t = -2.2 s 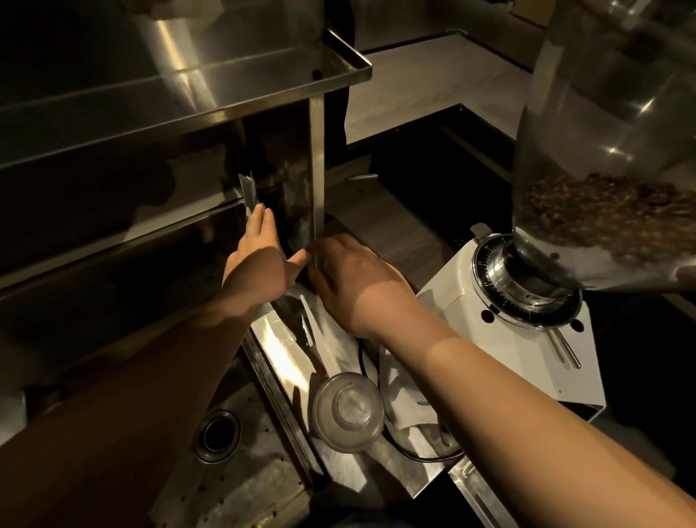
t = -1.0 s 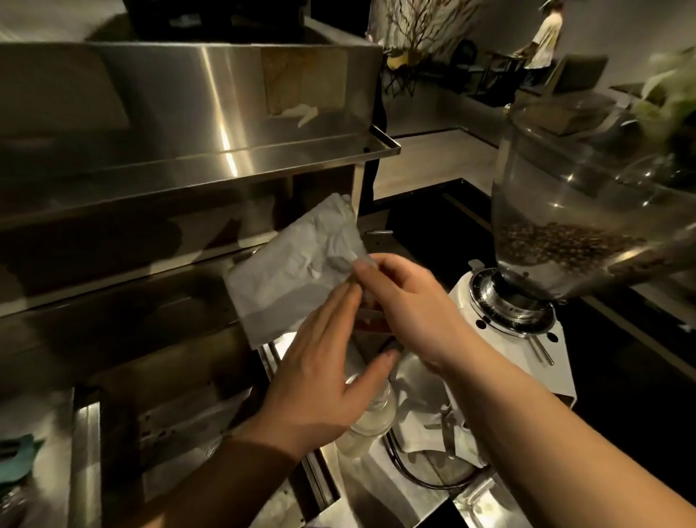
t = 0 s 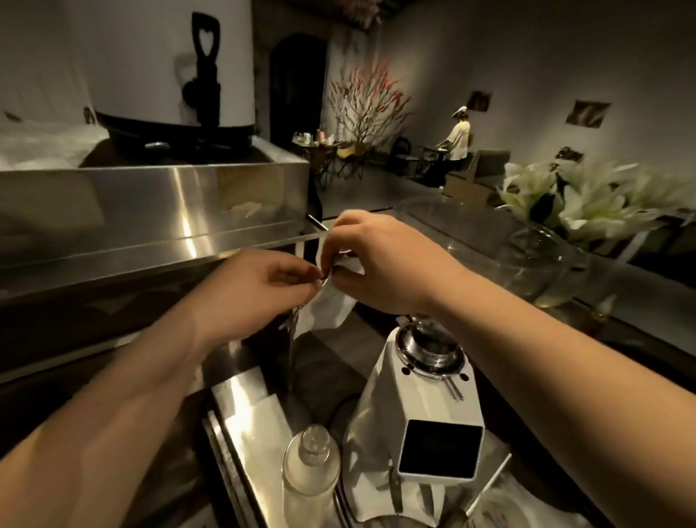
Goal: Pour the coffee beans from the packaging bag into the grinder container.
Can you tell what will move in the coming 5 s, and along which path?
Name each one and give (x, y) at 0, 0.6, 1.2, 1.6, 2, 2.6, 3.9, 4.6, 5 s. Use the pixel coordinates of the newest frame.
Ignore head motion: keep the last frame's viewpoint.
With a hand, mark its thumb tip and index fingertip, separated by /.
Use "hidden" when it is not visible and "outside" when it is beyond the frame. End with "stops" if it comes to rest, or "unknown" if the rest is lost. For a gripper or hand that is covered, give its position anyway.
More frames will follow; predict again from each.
white coffee bean bag: (328, 296) (392, 90) (414, 157) (411, 166) (430, 155) (420, 131) (483, 182) (492, 204) (469, 182)
left hand: (318, 284)/(330, 275) (432, 140)/(414, 142) (505, 155)/(483, 162) (538, 146)/(501, 162) (544, 194)/(505, 219) (482, 143)/(399, 125) (502, 177)/(490, 98) (502, 193)/(479, 111) (476, 160)/(449, 88)
right hand: (326, 274)/(318, 267) (411, 89)/(400, 116) (497, 161)/(491, 150) (486, 164)/(484, 158) (503, 155)/(496, 146) (483, 183)/(470, 168) (502, 213)/(487, 214) (495, 219)/(483, 220) (498, 263)/(468, 232)

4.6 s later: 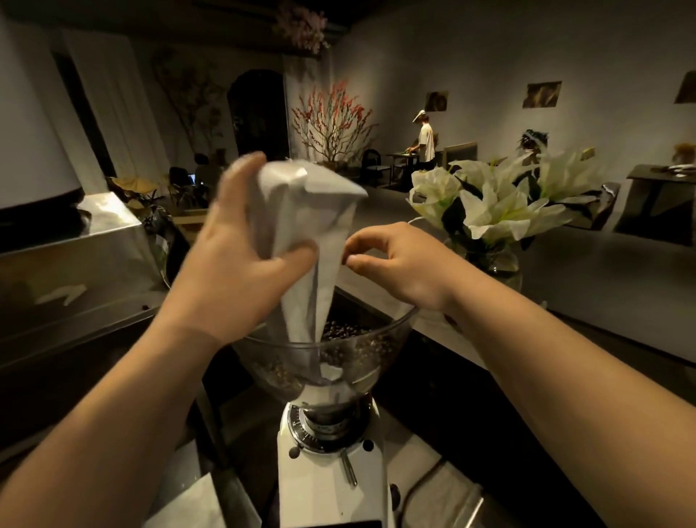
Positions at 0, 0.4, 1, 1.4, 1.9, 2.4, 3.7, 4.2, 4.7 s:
white coffee bean bag: (307, 250) (272, 228) (250, 236) (254, 225) (260, 232) (303, 244) (307, 256) (307, 256) (317, 251)
left hand: (312, 235)/(254, 141) (265, 201)/(190, 123) (201, 164)/(168, 169) (189, 175)/(162, 183) (228, 182)/(141, 136) (296, 223)/(253, 166) (292, 213)/(243, 148) (295, 223)/(244, 157) (311, 242)/(253, 174)
right hand: (347, 256)/(335, 260) (341, 318)/(310, 280) (332, 293)/(351, 277) (348, 248)/(353, 258) (361, 278)/(349, 263) (370, 249)/(343, 244) (370, 249)/(343, 249) (369, 248)/(343, 249) (368, 238)/(347, 233)

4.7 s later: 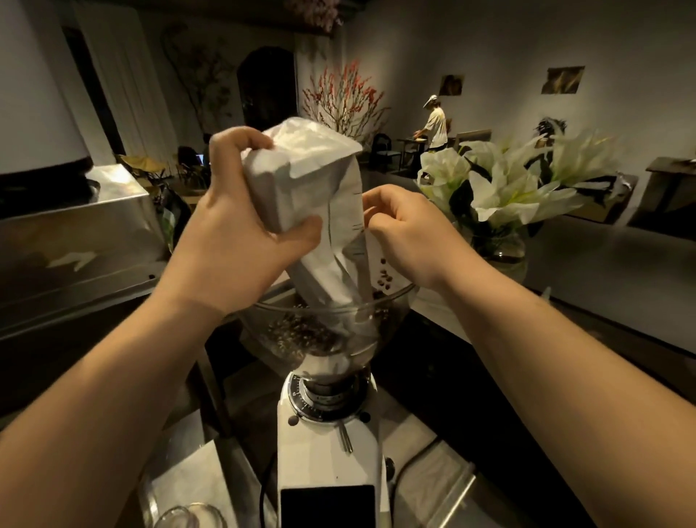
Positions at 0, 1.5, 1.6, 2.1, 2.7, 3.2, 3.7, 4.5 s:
white coffee bean bag: (321, 223) (319, 223) (320, 231) (315, 224) (324, 228) (304, 213) (320, 226) (314, 216)
left hand: (315, 214)/(258, 142) (305, 215)/(273, 122) (311, 218)/(278, 124) (308, 216)/(272, 125) (315, 218)/(275, 126) (297, 210)/(247, 115) (309, 223)/(268, 118) (309, 216)/(280, 142)
right hand: (373, 214)/(352, 209) (363, 221)/(349, 220) (357, 222)/(346, 221) (353, 226)/(342, 232) (354, 225)/(342, 231) (357, 227)/(343, 233) (356, 225)/(343, 233) (356, 219)/(348, 232)

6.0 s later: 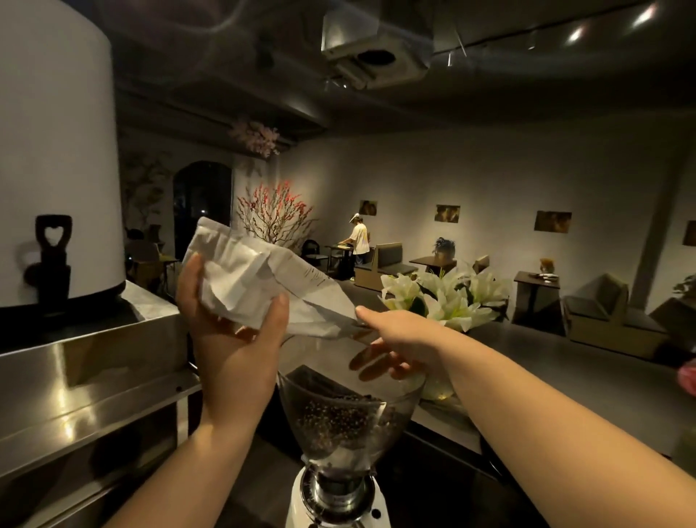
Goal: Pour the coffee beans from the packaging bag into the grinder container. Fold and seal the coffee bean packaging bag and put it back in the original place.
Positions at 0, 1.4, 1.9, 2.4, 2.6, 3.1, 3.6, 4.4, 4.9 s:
white coffee bean bag: (272, 285) (290, 216) (287, 237) (297, 247) (287, 168) (284, 189) (288, 218) (299, 250) (305, 256)
left hand: (284, 306)/(206, 258) (253, 167)/(271, 153) (277, 153)/(272, 155) (288, 149)/(272, 154) (267, 102)/(253, 115) (223, 149)/(227, 157) (281, 153)/(274, 149) (335, 195)/(318, 202) (301, 193)/(272, 129)
right hand: (358, 305)/(356, 338) (318, 152)/(302, 144) (346, 166)/(337, 167) (338, 178)/(354, 188) (338, 124)/(340, 74) (352, 245)/(356, 236) (352, 268)/(354, 274) (337, 223)/(341, 204) (341, 202)/(335, 208)

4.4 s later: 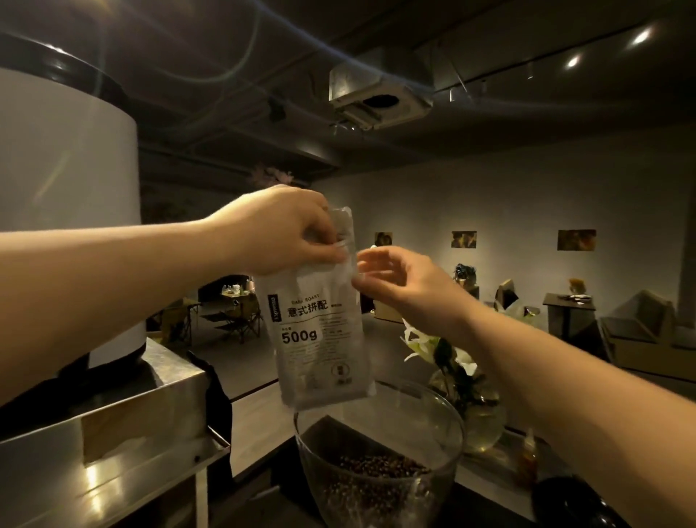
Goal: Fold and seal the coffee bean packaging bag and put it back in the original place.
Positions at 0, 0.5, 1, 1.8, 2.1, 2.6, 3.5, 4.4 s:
white coffee bean bag: (315, 310) (323, 314) (317, 317) (274, 332) (270, 344) (267, 358) (173, 444) (150, 463)
left hand: (350, 252)/(333, 258) (315, 252)/(284, 190) (283, 261)/(289, 249) (259, 252)/(270, 244) (258, 264)/(267, 259) (219, 282)/(229, 282) (150, 344)/(167, 329) (128, 389)/(160, 371)
right hand: (354, 278)/(356, 256) (356, 256)/(350, 261) (353, 245)/(342, 252) (319, 251)/(316, 256) (312, 264)/(303, 263) (317, 275)/(306, 274) (229, 338)/(219, 318) (209, 387)/(197, 377)

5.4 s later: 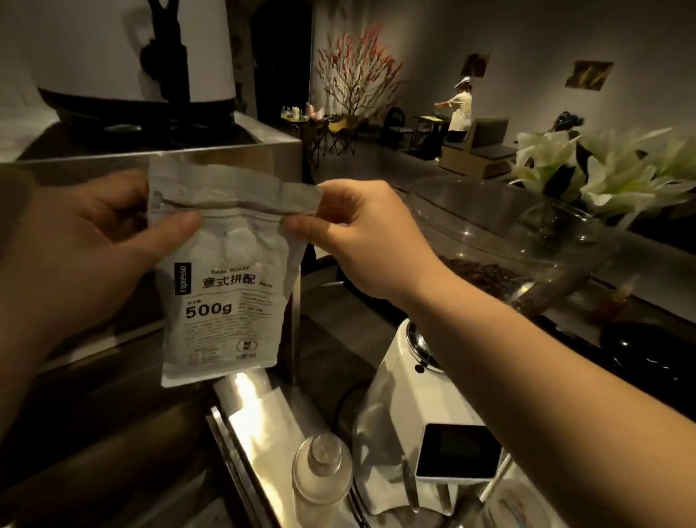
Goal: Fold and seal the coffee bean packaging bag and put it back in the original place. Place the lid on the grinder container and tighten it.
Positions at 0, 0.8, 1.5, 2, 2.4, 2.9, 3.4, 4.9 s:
white coffee bean bag: (226, 272) (240, 373) (263, 342) (261, 347) (261, 347) (261, 347) (261, 347) hidden
round black grinder lid: (650, 354) (650, 354) (650, 354) (650, 354) (650, 354) (650, 354) (650, 354) (656, 398)
left hand: (184, 207)/(190, 186) (241, 353)/(231, 353) (282, 335)/(261, 330) (288, 369)/(271, 373) (295, 363)/(281, 356) (392, 364)/(391, 343) (553, 413)/(573, 396) (621, 404)/(679, 383)
right hand: (299, 221)/(292, 210) (316, 323)/(319, 303) (322, 340)/(323, 324) (311, 342)/(313, 326) (299, 351)/(298, 335) (394, 369)/(388, 352) (571, 418)/(562, 400) outside

